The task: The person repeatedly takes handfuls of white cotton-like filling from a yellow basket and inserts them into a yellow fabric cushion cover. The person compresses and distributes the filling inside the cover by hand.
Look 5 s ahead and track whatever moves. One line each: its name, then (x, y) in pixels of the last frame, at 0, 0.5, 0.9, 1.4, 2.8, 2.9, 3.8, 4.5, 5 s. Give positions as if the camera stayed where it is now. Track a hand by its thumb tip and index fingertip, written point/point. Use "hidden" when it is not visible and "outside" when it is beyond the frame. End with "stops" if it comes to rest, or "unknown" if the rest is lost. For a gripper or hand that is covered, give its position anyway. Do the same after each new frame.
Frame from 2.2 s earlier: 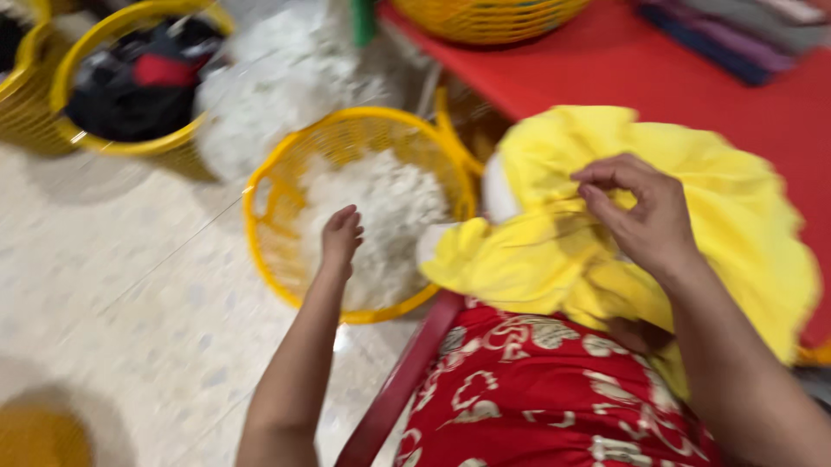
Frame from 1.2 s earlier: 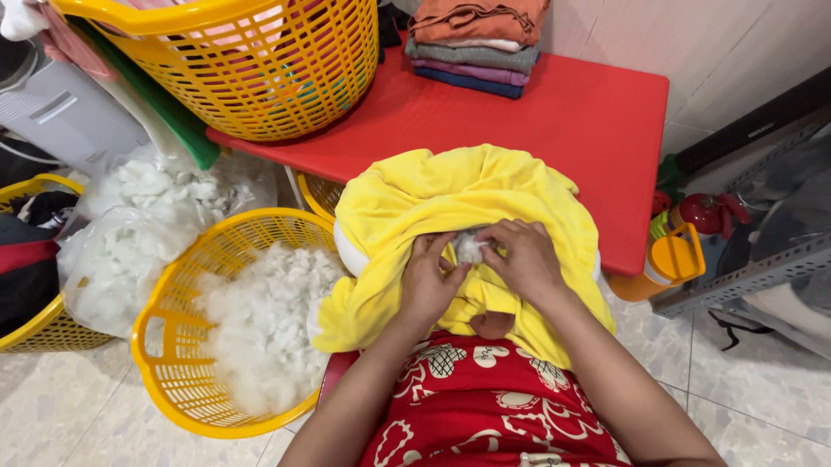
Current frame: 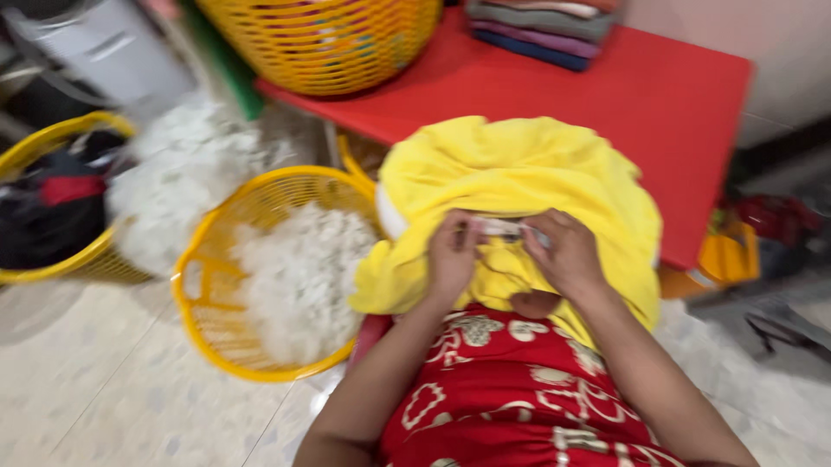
tuft of white filling: (499, 228) (567, 219) (518, 221) (552, 223) (518, 227) (518, 228) (524, 228) (514, 235) (569, 219)
left hand: (479, 224)/(478, 228) (495, 232)/(496, 215) (513, 238)/(511, 231) (481, 218)/(480, 220) (508, 233)/(503, 227) (504, 231)/(498, 229) (521, 234)/(515, 221) (511, 238)/(509, 229) (482, 224)/(482, 211)
right hand: (525, 233)/(526, 226) (584, 204)/(574, 197) (535, 233)/(536, 194) (552, 223)/(556, 211) (522, 237)/(528, 223) (523, 236)/(530, 221) (523, 242)/(530, 210) (522, 245)/(527, 225) (570, 221)/(583, 211)

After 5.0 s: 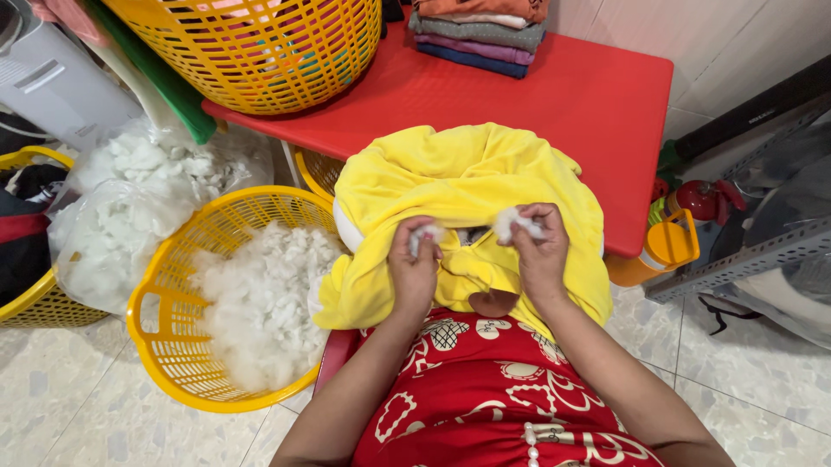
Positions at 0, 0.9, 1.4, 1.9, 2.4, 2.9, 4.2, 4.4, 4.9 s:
tuft of white filling: (512, 226) (467, 246) (468, 240) (459, 238) (473, 227) (470, 246) (479, 239) (471, 241) (453, 257)
left hand: (432, 238)/(431, 226) (458, 249)/(459, 242) (471, 248)/(464, 227) (457, 241)/(457, 236) (452, 239)/(452, 232) (445, 233)/(460, 237) (466, 253)/(461, 236) (456, 246)/(455, 234) (290, 222)/(310, 230)
right hand: (513, 228)/(523, 218) (482, 250)/(479, 242) (479, 241)/(484, 224) (474, 249)/(466, 222) (508, 223)/(512, 199) (478, 243)/(475, 236) (482, 240)/(475, 225) (472, 248)/(467, 224) (450, 284)/(439, 234)

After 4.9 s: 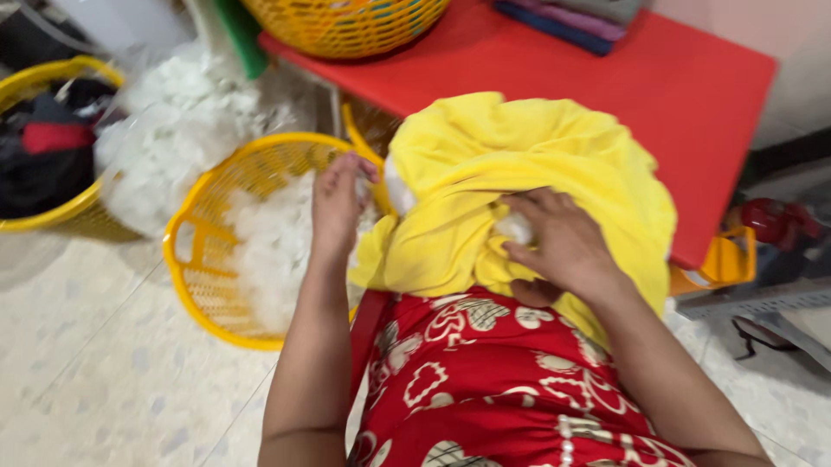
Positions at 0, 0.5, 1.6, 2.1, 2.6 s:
tuft of white filling: (515, 228) (514, 231) (538, 216) (522, 231) (377, 170)
left hand: (349, 160)/(367, 173) (275, 178)/(273, 171) (475, 214)/(482, 197) (522, 229)/(516, 223) (382, 171)/(380, 161)
right hand: (507, 256)/(504, 201) (511, 243)/(510, 207) (554, 218)/(547, 203) (523, 251)/(522, 205) (534, 235)/(521, 214)

